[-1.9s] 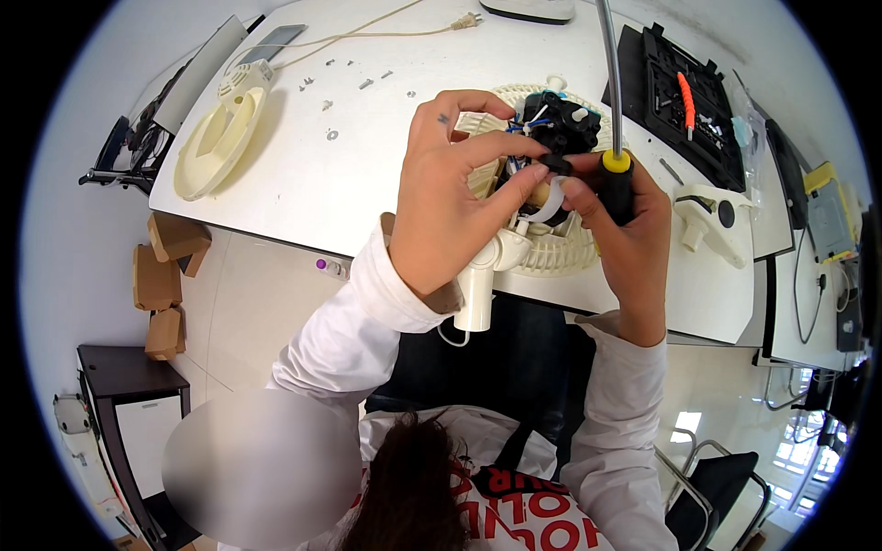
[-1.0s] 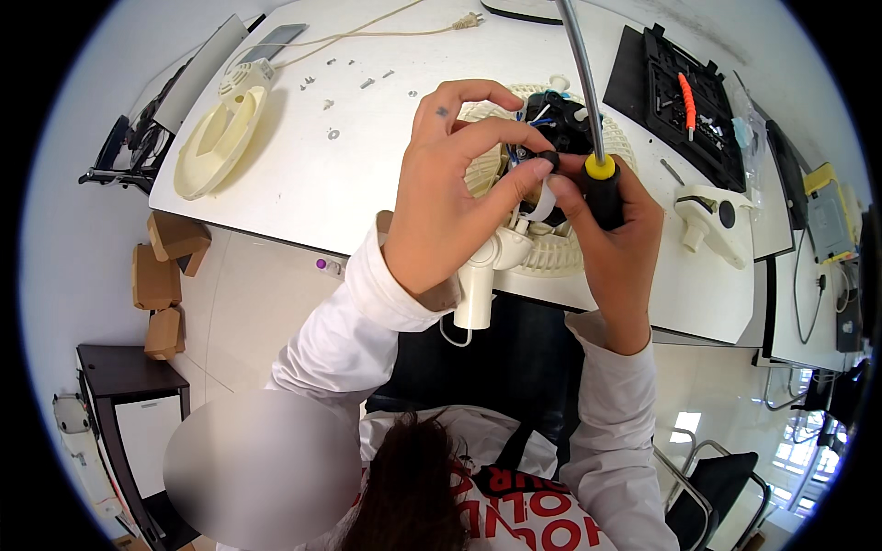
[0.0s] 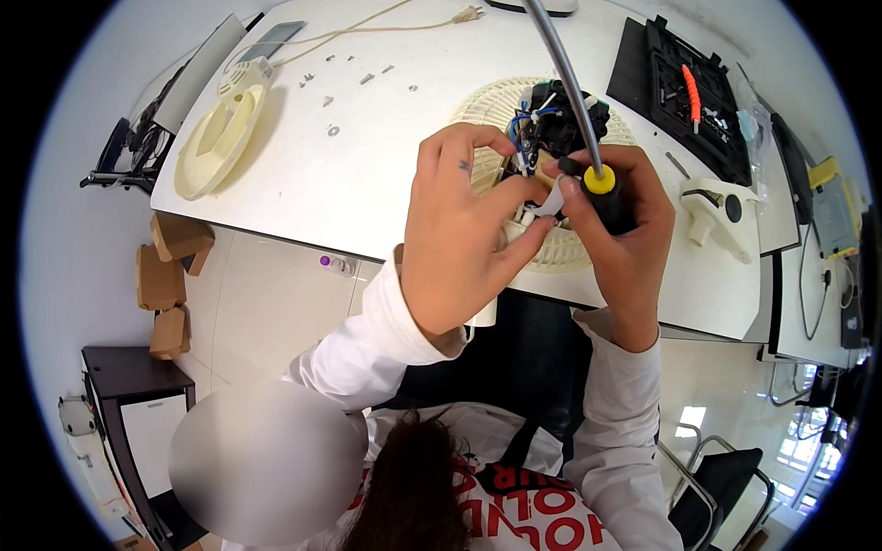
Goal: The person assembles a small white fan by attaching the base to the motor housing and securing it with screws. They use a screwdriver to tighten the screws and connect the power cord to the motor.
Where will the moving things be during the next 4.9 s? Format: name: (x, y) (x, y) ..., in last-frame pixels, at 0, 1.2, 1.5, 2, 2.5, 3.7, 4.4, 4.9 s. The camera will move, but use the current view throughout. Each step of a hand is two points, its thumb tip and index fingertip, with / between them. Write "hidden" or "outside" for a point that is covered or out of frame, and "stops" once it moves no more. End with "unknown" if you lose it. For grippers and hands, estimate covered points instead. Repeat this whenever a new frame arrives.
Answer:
black and yellow screwdriver: (598, 178) (630, 187) (611, 177) (623, 149) (630, 166) (603, 168) stops
small black plastic knob: (571, 167) (603, 181) (581, 173) (590, 147) (602, 163) (574, 171) (568, 170) (565, 165)
curved white plastic link: (550, 202) (566, 210) (555, 207) (540, 183) (523, 173) (528, 165) stops
left hand: (531, 225)/(533, 196) (536, 225)/(532, 205) (541, 224)/(535, 196) (532, 197)/(526, 161) (525, 187)/(516, 152) (524, 194)/(519, 168) (528, 187)/(523, 173) (524, 195)/(532, 175)
right hand: (565, 184)/(583, 162) (594, 201)/(610, 184) (573, 191)/(592, 169) (575, 163)/(591, 146) (590, 173)/(600, 164) (570, 186)/(581, 173) (566, 187)/(579, 171) (566, 181)/(576, 167)

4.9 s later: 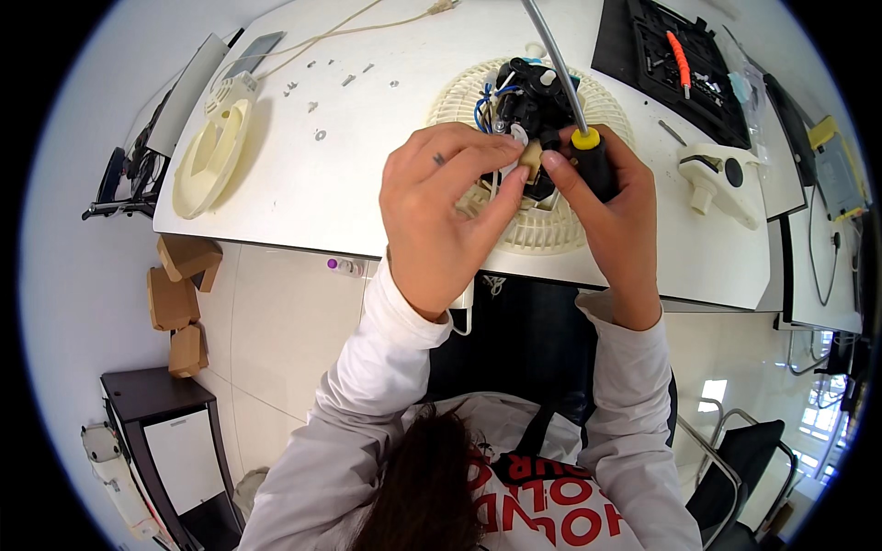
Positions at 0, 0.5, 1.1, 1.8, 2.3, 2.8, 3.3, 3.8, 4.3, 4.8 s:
black and yellow screwdriver: (586, 138) (588, 134) (588, 135) (585, 161) (573, 143) (580, 144) (586, 135) (586, 134) (596, 134) (598, 130)
small black plastic knob: (550, 142) (554, 140) (553, 140) (555, 175) (544, 157) (544, 152) stops
curved white plastic link: (515, 145) (526, 160) (521, 155) (521, 173) (530, 188) (539, 187) (560, 191) (563, 188) (560, 186) (563, 173)
left hand: (510, 176)/(514, 155) (515, 181)/(520, 164) (512, 179)/(514, 162) (519, 189)/(510, 161) (519, 185)/(519, 167) (526, 179)/(528, 163) (553, 185)/(519, 172) (552, 186)/(528, 165) (553, 185)/(529, 166) (552, 173)/(535, 178)
right hand: (551, 157)/(562, 142) (553, 152)/(567, 145) (554, 155)/(568, 148) (547, 192)/(561, 176) (546, 176)/(560, 166) (547, 174)/(568, 159) (552, 171)/(561, 151) (554, 169)/(560, 150) (562, 166)/(561, 152) (564, 162)/(562, 150)

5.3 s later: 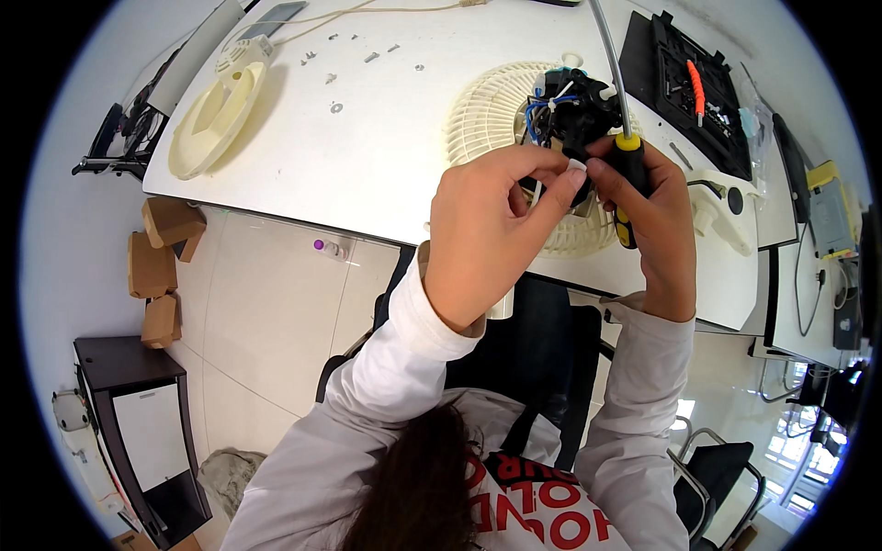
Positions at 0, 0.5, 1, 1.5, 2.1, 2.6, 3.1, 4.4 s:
black and yellow screwdriver: (628, 141) (628, 141) (624, 141) (616, 137) (616, 141) (649, 152) (640, 153) (634, 150)
small black plastic knob: (576, 152) (576, 155) (575, 154) (567, 152) (566, 152) (597, 153) (590, 152) (585, 147)
curved white plastic link: (575, 171) (593, 176) (549, 170) (544, 156) (543, 151) (546, 155) (529, 151) (535, 156)
left hand: (569, 182)/(560, 178) (585, 182)/(571, 179) (550, 186)/(536, 158) (545, 173)/(538, 138) (542, 165)/(535, 123) (544, 167)/(544, 126) (530, 161)/(524, 144) (543, 171)/(524, 131)

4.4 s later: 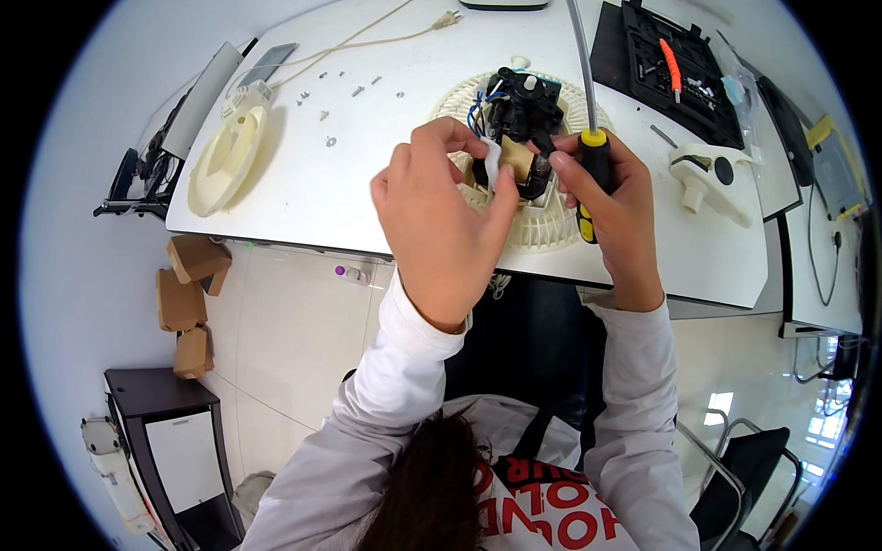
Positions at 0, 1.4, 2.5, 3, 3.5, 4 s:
black and yellow screwdriver: (593, 136) (625, 155) (626, 159) (685, 167) (659, 153) (643, 133)
small black plastic knob: (544, 143) (582, 158) (581, 160) (627, 145) (607, 141) (585, 125)
curved white plastic link: (492, 160) (540, 183) (569, 190) (557, 196) stops
left hand: (503, 173)/(476, 139) (522, 207)/(538, 167) (532, 223)/(549, 176) (533, 242)/(559, 195) (527, 292)/(510, 208) (520, 306)/(517, 221)
right hand: (556, 158)/(557, 150) (589, 172)/(583, 155) (589, 177)/(582, 160) (630, 164)/(625, 142) (613, 156)/(607, 136) (589, 144)/(588, 122)

